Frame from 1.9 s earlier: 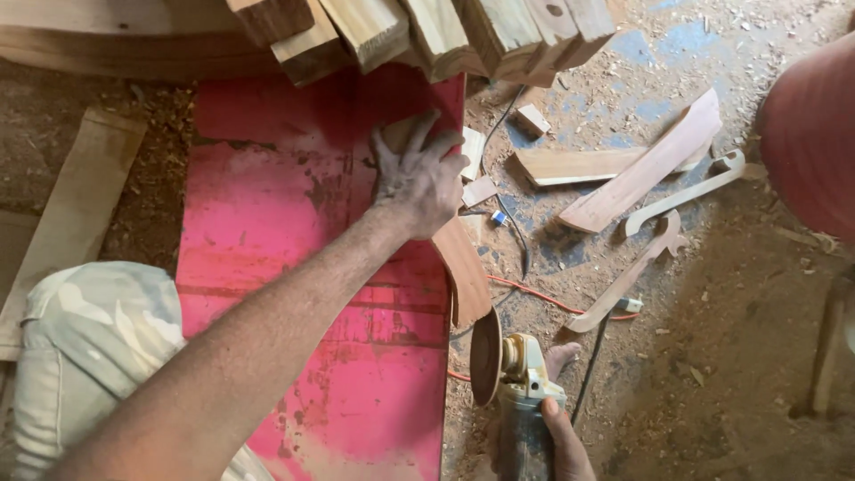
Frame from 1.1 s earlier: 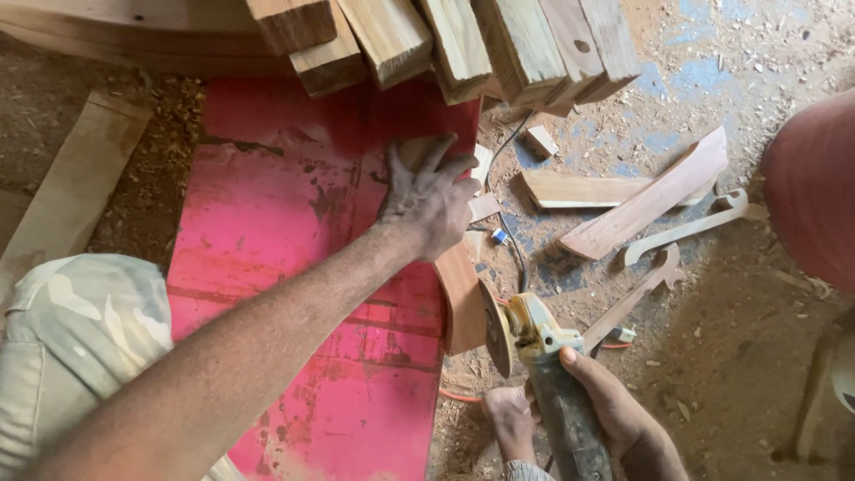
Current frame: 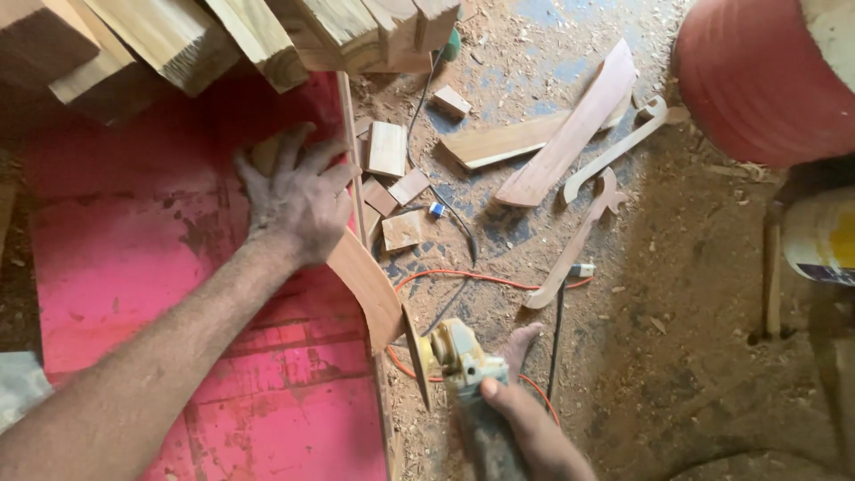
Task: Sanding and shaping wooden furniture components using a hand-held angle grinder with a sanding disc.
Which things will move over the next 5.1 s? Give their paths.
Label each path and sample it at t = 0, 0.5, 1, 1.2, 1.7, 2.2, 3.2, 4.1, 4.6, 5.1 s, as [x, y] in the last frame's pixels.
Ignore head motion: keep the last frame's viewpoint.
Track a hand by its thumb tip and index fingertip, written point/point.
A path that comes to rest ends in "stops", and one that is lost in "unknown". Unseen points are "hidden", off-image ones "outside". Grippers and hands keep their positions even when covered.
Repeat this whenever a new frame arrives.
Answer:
angle grinder with sanding disc: [481, 401] [496, 348] [480, 442] [505, 441] [489, 433] [506, 382] [483, 449] [496, 327] [482, 457] [562, 458]
curved reddish wooden piece: [341, 247] [335, 246] [345, 244] [356, 260] [344, 255] [342, 260] [347, 262] [346, 269] [350, 270] [283, 302]
left hand: [344, 197]/[355, 168] [341, 196]/[349, 167] [350, 202]/[357, 174] [366, 202]/[346, 155] [313, 163]/[296, 148] [315, 164]/[295, 147] [316, 170]/[302, 158] [317, 173]/[305, 156] [319, 182]/[300, 167] [315, 335]/[308, 268]
right hand: [491, 382]/[464, 384] [482, 309]/[465, 338] [497, 434]/[480, 384] [518, 433]/[495, 411] [503, 416]/[477, 400] [505, 357]/[480, 363] [504, 433]/[477, 388] [474, 293]/[461, 309] [501, 449]/[482, 436] [606, 480]/[535, 447]

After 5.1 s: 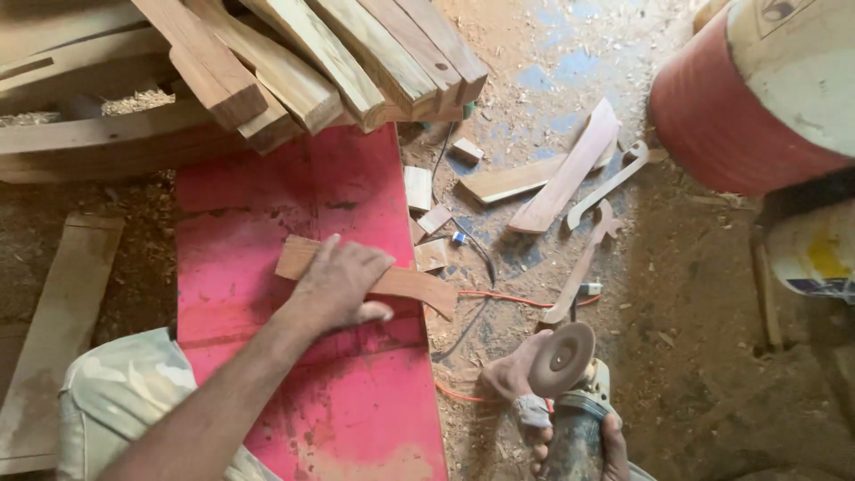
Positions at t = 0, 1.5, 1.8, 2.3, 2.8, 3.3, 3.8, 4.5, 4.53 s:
angle grinder with sanding disc: [578, 408] [567, 368] [569, 367] [561, 367] [443, 371] [355, 375] [332, 369] [352, 346] [365, 340]
curved reddish wooden piece: [367, 274] [264, 286] [278, 269] [318, 300] stops
left hand: [388, 300]/[386, 248] [261, 290]/[262, 273] [236, 271]/[260, 262] [258, 345]/[229, 324] [255, 333]/[246, 296] stops
right hand: [615, 419]/[556, 404] [601, 380]/[548, 355] [594, 380]/[544, 365] [549, 397]/[551, 364] [401, 399]/[468, 372] [328, 415]/[373, 350] [319, 408]/[358, 354] [327, 385]/[385, 342] [332, 385]/[389, 348]

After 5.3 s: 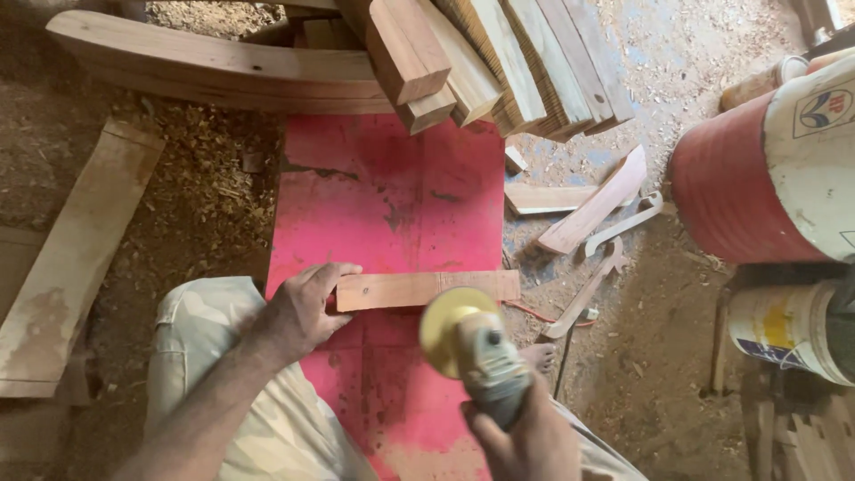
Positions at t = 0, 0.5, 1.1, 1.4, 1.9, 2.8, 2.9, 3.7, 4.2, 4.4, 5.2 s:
angle grinder with sanding disc: [490, 369] [545, 365] [528, 355] [474, 346] [468, 347] [526, 344] [565, 349] [539, 371] [484, 372] [521, 367] [519, 352]
right hand: [473, 401]/[526, 367] [508, 391]/[555, 376] [494, 383]/[545, 353] [455, 389]/[507, 328] [455, 387]/[503, 326] [501, 375]/[543, 346] [540, 371]/[574, 358] [511, 401]/[557, 378] [472, 410]/[517, 354] [490, 406]/[539, 363] [502, 382]/[550, 359]

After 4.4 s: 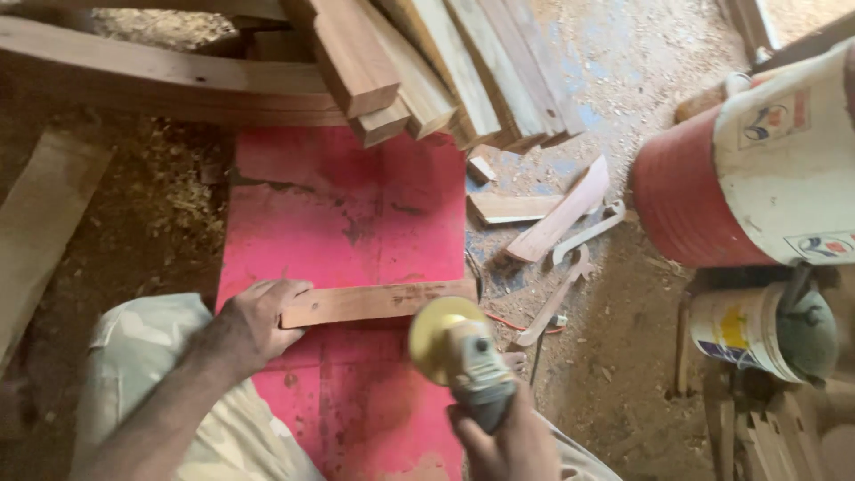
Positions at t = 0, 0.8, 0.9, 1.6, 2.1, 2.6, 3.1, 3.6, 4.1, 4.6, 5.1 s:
angle grinder with sanding disc: [478, 374] [476, 359] [443, 364] [476, 347] [445, 365] [473, 365] [487, 365] [512, 357] [522, 342] [514, 337] [459, 349]
right hand: [448, 416]/[496, 369] [458, 390]/[506, 365] [433, 400]/[490, 361] [450, 383]/[496, 340] [434, 403]/[478, 358] [455, 403]/[498, 371] [460, 407]/[500, 371] [483, 384]/[523, 369] [496, 369]/[531, 354] [491, 363]/[531, 343] [437, 384]/[483, 341]

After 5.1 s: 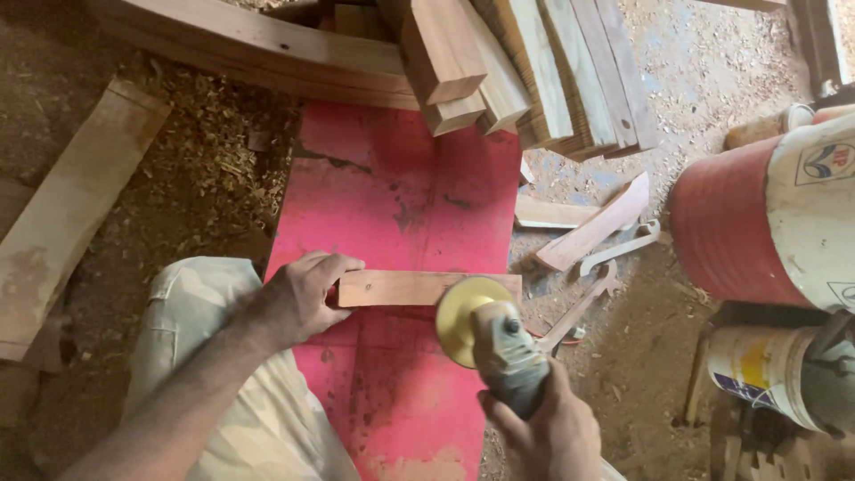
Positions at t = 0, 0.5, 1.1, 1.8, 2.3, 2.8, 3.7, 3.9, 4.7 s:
angle grinder with sanding disc: [509, 358] [529, 359] [515, 346] [482, 338] [570, 342] [473, 330] [573, 338] [508, 328] [550, 325]
right hand: [484, 389]/[533, 354] [502, 393]/[551, 362] [491, 380]/[543, 350] [468, 376]/[517, 338] [540, 373]/[579, 355] [452, 368]/[505, 323] [550, 362]/[587, 345] [487, 358]/[536, 330] [525, 356]/[574, 332]

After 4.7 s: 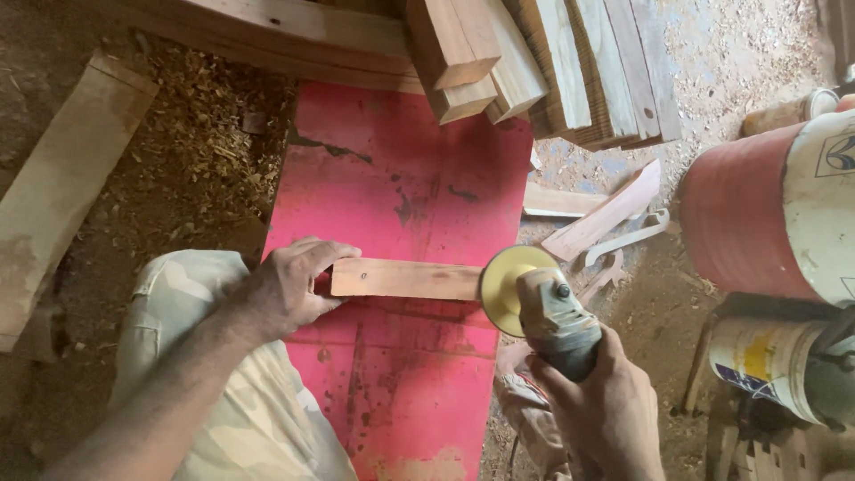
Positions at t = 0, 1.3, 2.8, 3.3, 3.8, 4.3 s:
angle grinder with sanding disc: [557, 325] [479, 332] [561, 339] [467, 312] [454, 315] [521, 321]
right hand: [530, 357]/[581, 333] [458, 378]/[506, 310] [537, 372]/[579, 340] [445, 358]/[489, 295] [432, 360]/[474, 299] [492, 359]/[543, 311]

